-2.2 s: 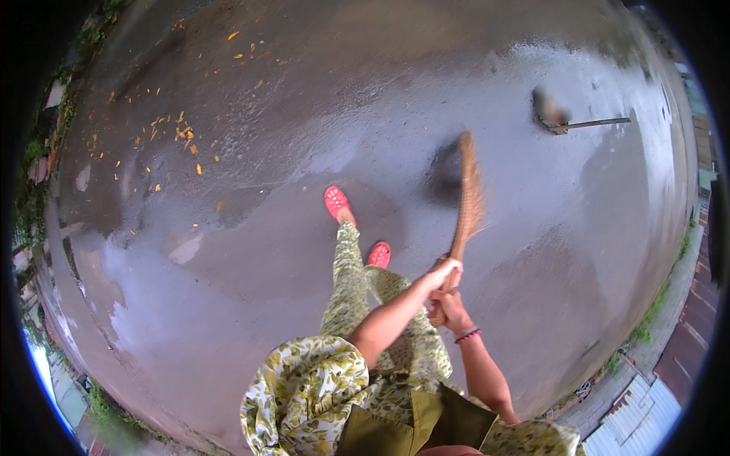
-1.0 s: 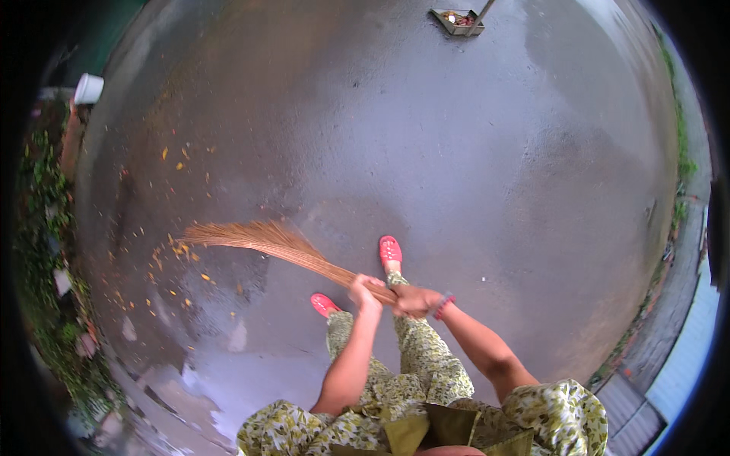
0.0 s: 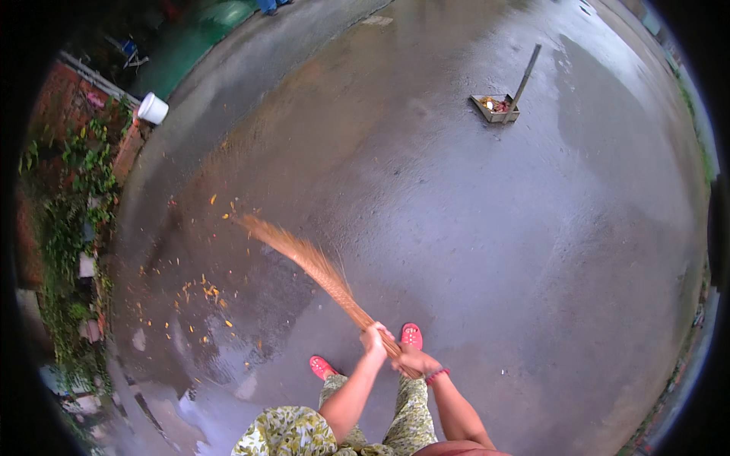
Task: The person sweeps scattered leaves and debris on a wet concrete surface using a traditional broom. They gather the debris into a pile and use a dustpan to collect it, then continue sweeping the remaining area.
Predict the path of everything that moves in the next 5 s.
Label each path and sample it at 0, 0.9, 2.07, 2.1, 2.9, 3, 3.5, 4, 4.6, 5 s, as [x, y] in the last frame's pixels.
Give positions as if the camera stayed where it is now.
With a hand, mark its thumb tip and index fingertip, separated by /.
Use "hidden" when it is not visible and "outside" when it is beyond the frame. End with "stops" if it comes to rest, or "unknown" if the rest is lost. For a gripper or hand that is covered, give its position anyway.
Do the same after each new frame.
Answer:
brown stick broom: [323, 276] [229, 330] [244, 270] [240, 275] [242, 202] [231, 219] [210, 188] [192, 206] [201, 147] [215, 116]
left hand: [384, 326]/[383, 328] [278, 375]/[279, 374] [274, 310]/[278, 306] [266, 313]/[271, 309] [266, 237]/[270, 237] [249, 255]/[252, 257] [232, 214]/[237, 215] [207, 226]/[208, 226] [213, 175]/[213, 179] [220, 141]/[222, 143]
right hand: [394, 366]/[393, 359] [278, 410]/[281, 403] [270, 345]/[273, 344] [266, 348]/[270, 347] [247, 268]/[251, 269] [239, 285]/[244, 283] [214, 242]/[222, 236] [199, 247]/[201, 244] [192, 204]/[198, 202] [202, 157]/[205, 158]

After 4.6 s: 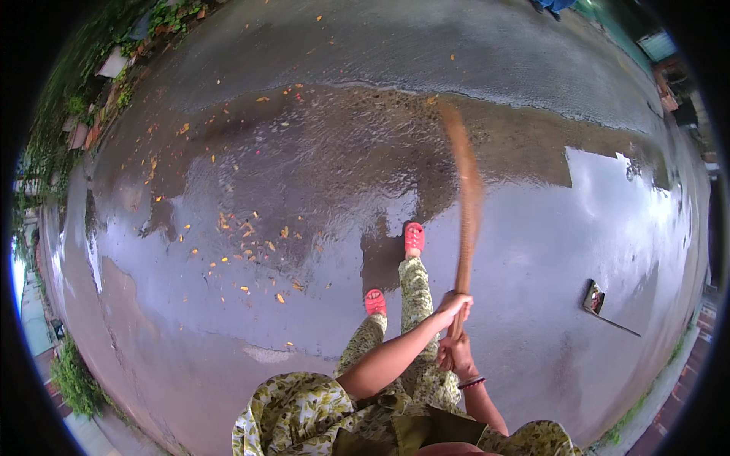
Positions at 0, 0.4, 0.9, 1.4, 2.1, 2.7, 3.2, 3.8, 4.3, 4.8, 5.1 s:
brown stick broom: [470, 217] [485, 150] [417, 108] [407, 96] [454, 55] [256, 114] [273, 92] [392, 17] [295, 19] [404, 3] [302, 6]
left hand: [472, 298]/[468, 301] [468, 192]/[466, 197] [471, 164]/[467, 166] [418, 138]/[417, 142] [464, 86]/[464, 91] [308, 129]/[310, 131] [310, 112]/[311, 116] [406, 50]/[404, 54] [346, 29]/[346, 30] [405, 24]/[405, 26] [329, 20]/[329, 21]
right hand: [443, 335]/[446, 329] [445, 206]/[444, 206] [482, 195]/[475, 188] [419, 164]/[421, 166] [444, 96]/[446, 99] [328, 139]/[325, 142] [315, 122]/[319, 124] [378, 58]/[379, 60] [361, 27]/[360, 30] [390, 37]/[392, 39] [337, 22]/[339, 27]

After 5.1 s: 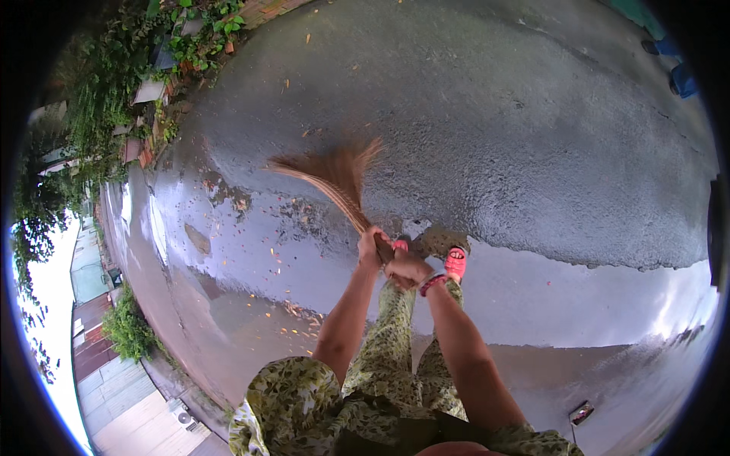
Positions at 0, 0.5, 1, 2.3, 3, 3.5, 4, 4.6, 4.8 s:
brown stick broom: [342, 194] [502, 115] [274, 122] outside [234, 48] outside outside outside outside
white plastic bucket with red scoop: outside outside outside outside outside outside [549, 27] [539, 18] [539, 18]
left hand: [385, 233]/[385, 235] [506, 184]/[503, 189] [322, 146]/[325, 149] [377, 3]/[374, 6] [220, 62]/[219, 64] outside outside outside outside
right hand: [391, 277]/[395, 273] [464, 209]/[464, 212] [330, 178]/[339, 173] outside outside outside [549, 33]/[546, 33] outside outside

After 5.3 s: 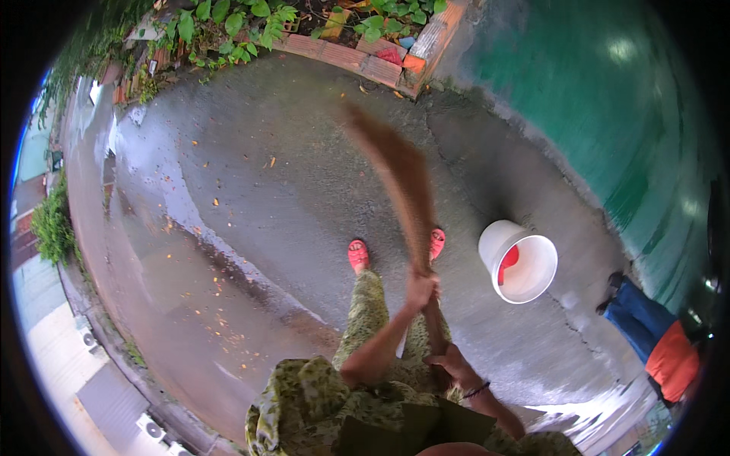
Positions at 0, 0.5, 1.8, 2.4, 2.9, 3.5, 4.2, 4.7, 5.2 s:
brown stick broom: [415, 217] [476, 163] [347, 177] [313, 214] [220, 221] [278, 267] [340, 226] [317, 223] [310, 229]
white plastic bucket with red scoop: [518, 261] [518, 261] [518, 261] [518, 261] [518, 261] [518, 261] [517, 263] [491, 170] [457, 126]
left hand: [430, 276]/[421, 262] [497, 212]/[489, 201] [345, 215]/[343, 220] [322, 272]/[323, 252] [259, 256]/[256, 253] [316, 284]/[315, 288] [309, 274]/[304, 273] [298, 282]/[292, 276] [310, 286]/[307, 282]
right hand: [425, 357]/[427, 344] [485, 260]/[488, 261] [293, 235]/[292, 239] [275, 314]/[278, 316] [253, 307]/[261, 307] [338, 326]/[343, 332] [495, 279]/[490, 274] [486, 207]/[483, 204] [452, 151]/[446, 151]

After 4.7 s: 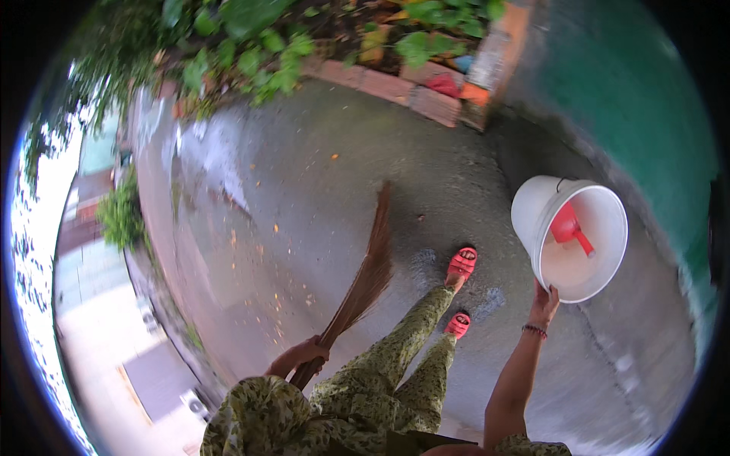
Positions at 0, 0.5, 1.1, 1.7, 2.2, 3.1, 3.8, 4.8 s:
brown stick broom: [359, 294] [352, 297] [342, 306] [374, 264] [268, 245] [255, 159] [281, 162] [225, 149]
white plastic bucket with red scoop: [569, 238] [536, 175] [522, 178] stops
left hand: [330, 355]/[327, 345] [344, 357]/[344, 349] [352, 343]/[354, 338] [393, 290]/[393, 288] [298, 258]/[294, 253] [266, 177]/[270, 172] [304, 195]/[306, 196] [229, 162]/[231, 159]
right hand: [554, 286]/[553, 277] [528, 209]/[522, 205] [442, 359]/[431, 357] [346, 311]/[346, 313] [288, 295]/[295, 293] [248, 208]/[249, 209] [276, 222]/[281, 220] [221, 178]/[222, 179]

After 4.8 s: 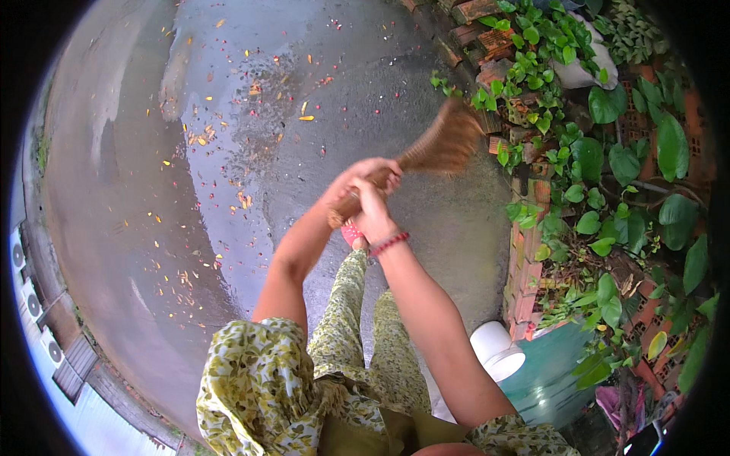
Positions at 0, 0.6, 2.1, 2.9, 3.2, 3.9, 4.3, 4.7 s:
brown stick broom: [416, 157] [415, 129] [286, 311] [245, 205] [413, 345] [226, 228] [369, 372] [249, 306]
left hand: [388, 172]/[397, 174] [427, 168]/[423, 166] [339, 267]/[340, 275] [309, 166]/[303, 166] [428, 278]/[427, 279] [271, 192]/[274, 187] [373, 319]/[373, 319] [260, 263]/[274, 267]
right hand: [350, 184]/[350, 187] [404, 208]/[407, 209] [387, 276]/[391, 271] [356, 205]/[367, 201] [464, 276]/[465, 270] [300, 236]/[304, 233] [381, 345]/[380, 339] [262, 291]/[263, 289]

